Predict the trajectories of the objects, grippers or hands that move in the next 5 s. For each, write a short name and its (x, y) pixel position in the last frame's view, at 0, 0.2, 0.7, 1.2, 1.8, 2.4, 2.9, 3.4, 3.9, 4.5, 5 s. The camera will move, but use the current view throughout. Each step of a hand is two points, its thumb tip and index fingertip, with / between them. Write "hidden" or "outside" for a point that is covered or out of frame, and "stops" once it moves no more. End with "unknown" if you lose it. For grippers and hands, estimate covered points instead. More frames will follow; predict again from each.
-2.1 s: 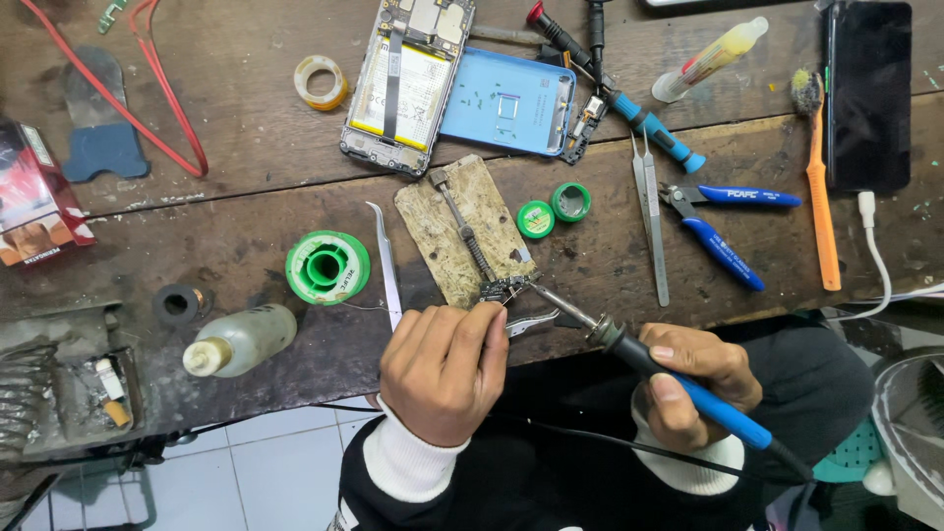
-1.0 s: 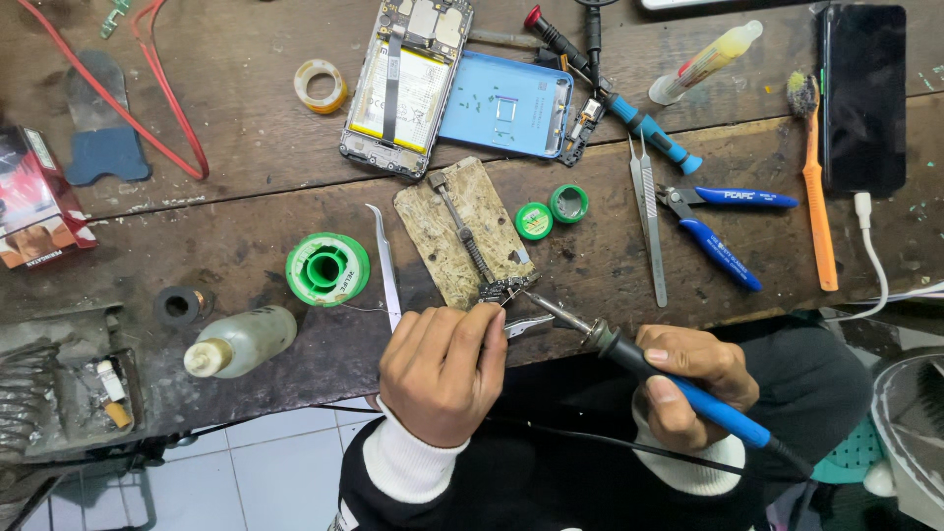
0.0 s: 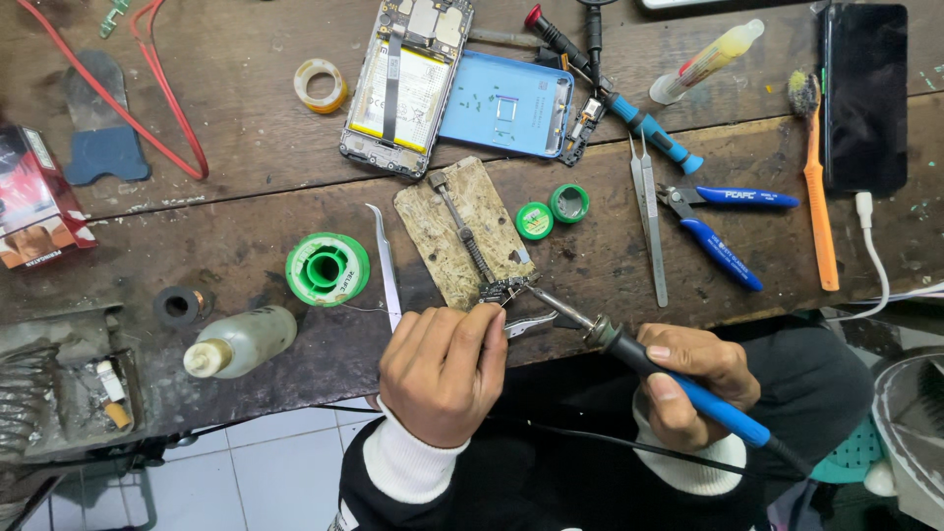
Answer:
blue-handled soldering iron: (649, 363) (647, 362) (647, 364) (646, 364) (649, 363) (648, 362) (645, 361) (651, 363) (707, 333) (722, 312) (723, 309)
thin solder wire: (376, 310) (377, 310) (375, 311) (377, 310) (376, 310) (376, 310) (375, 311) (376, 310) (374, 309) (359, 321) (354, 365)
left hand: (500, 311)/(493, 310) (501, 310)/(494, 309) (500, 312)/(493, 310) (500, 311)/(493, 310) (500, 312)/(493, 311) (500, 312)/(494, 312) (500, 311)/(493, 310) (500, 312)/(493, 311) (490, 352)/(483, 356) (450, 383)/(462, 371) (422, 400)/(409, 384)
right hand: (657, 375)/(660, 355) (657, 375)/(658, 354) (656, 378)/(659, 355) (654, 376)/(660, 356) (658, 377)/(663, 357) (657, 377)/(660, 356) (655, 377)/(659, 355) (660, 376)/(667, 355) (727, 355)/(722, 317) (748, 328)/(739, 304) (751, 322)/(741, 299)

